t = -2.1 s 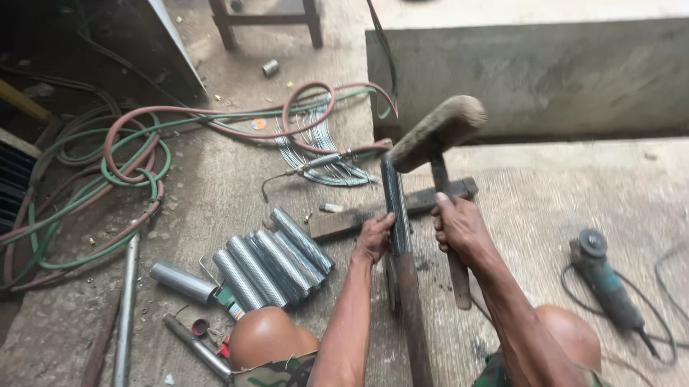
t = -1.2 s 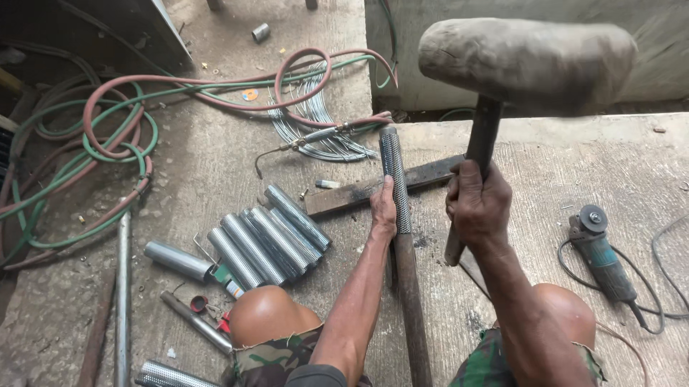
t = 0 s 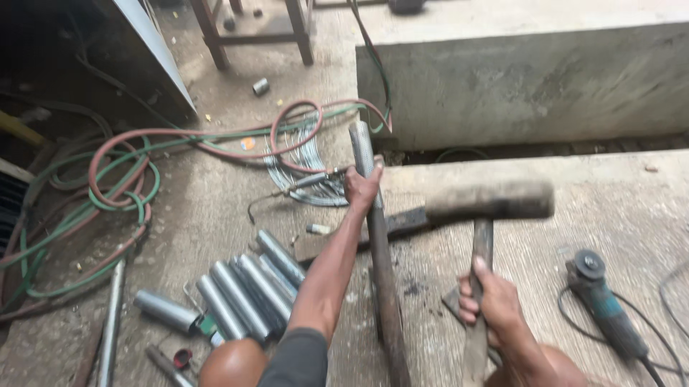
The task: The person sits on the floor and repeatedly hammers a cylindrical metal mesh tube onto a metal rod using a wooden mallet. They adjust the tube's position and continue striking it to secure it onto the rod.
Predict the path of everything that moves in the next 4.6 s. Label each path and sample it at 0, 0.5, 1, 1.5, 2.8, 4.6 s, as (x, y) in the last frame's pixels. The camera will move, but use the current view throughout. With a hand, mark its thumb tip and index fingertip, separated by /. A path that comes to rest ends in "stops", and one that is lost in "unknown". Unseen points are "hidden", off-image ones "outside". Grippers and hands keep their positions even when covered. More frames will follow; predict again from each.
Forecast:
wooden mallet: (484, 231) (483, 261) (483, 266) (491, 274) (449, 284) (462, 286)
perforated metal mesh tube: (365, 163) (359, 116) (339, 131) (315, 187) (297, 173) (369, 227)
left hand: (380, 170)/(367, 177) (353, 98)/(360, 105) (358, 158)/(348, 157) (315, 211)/(309, 187) (308, 163)/(306, 151) (374, 242)/(360, 259)
right hand: (477, 265)/(461, 285) (481, 263)/(470, 273) (472, 266)/(475, 273) (481, 267)/(483, 273) (465, 269)/(463, 271) (434, 313)/(431, 312)

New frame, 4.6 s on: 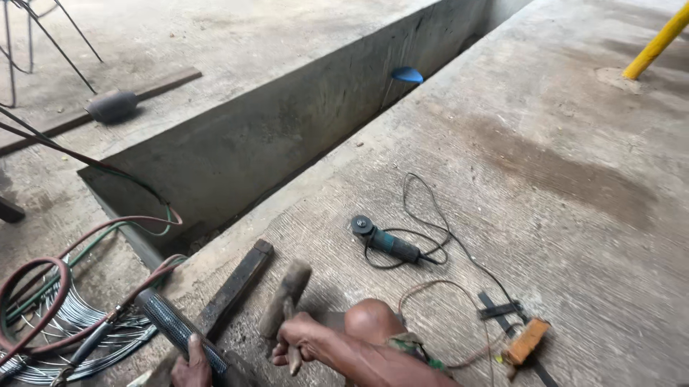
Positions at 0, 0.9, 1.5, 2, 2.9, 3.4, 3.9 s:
wooden mallet: (287, 310) (199, 222) (180, 261) (182, 284) (196, 275) (207, 261) (198, 298)
left hand: (192, 340)/(196, 366) (223, 348)/(208, 352) (220, 349)/(203, 356) (220, 347)/(201, 353) (222, 349)/(203, 355) (221, 344)/(211, 349) (220, 338)/(196, 356)
right hand: (282, 350)/(280, 351) (208, 296)/(212, 299) (208, 315)/(213, 319) (215, 326)/(223, 326) (224, 327)/(233, 332) (224, 320)/(234, 327) (226, 338)/(238, 339)

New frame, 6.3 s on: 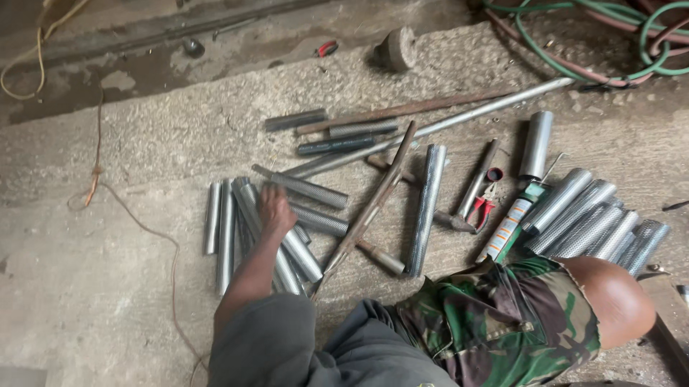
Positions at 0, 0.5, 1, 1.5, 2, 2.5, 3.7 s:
perforated metal mesh tube: (303, 187) (297, 189) (460, 118) outside outside outside outside
left hand: (289, 218)/(283, 196) (320, 209)/(321, 191) (466, 146)/(462, 101) outside outside outside outside

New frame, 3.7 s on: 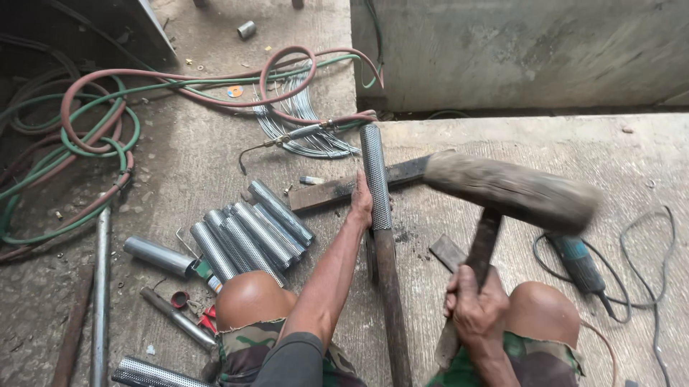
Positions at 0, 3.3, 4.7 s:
wooden mallet: (495, 217) hidden (406, 145)
left hand: (358, 172)/(383, 191) (385, 179)/(379, 191) (398, 207)/(386, 200)

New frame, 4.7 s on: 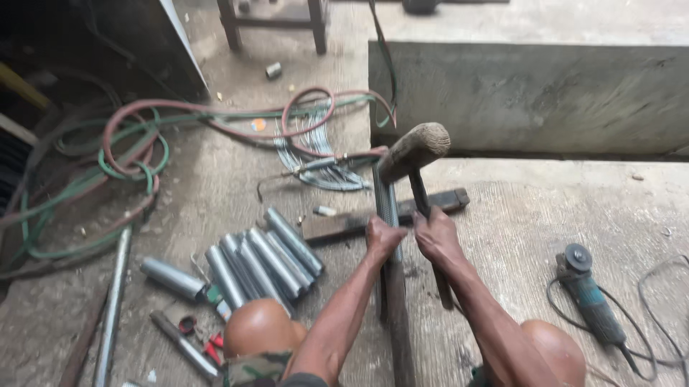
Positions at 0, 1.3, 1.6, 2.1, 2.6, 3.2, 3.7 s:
wooden mallet: (417, 181) (446, 192) (478, 156) (470, 180) (464, 205) (428, 202) (437, 173)
left hand: (407, 240)/(395, 233) (404, 240)/(389, 231) (404, 242)/(389, 232) (405, 240)/(397, 237) (411, 230)/(378, 221) (394, 220)/(385, 221) (403, 244)/(389, 236)
right hand: (412, 220)/(418, 223) (441, 225)/(433, 238) (446, 196)/(442, 202) (445, 223)/(440, 235) (450, 244)/(440, 255) (417, 240)/(419, 252) (428, 212)/(428, 213)

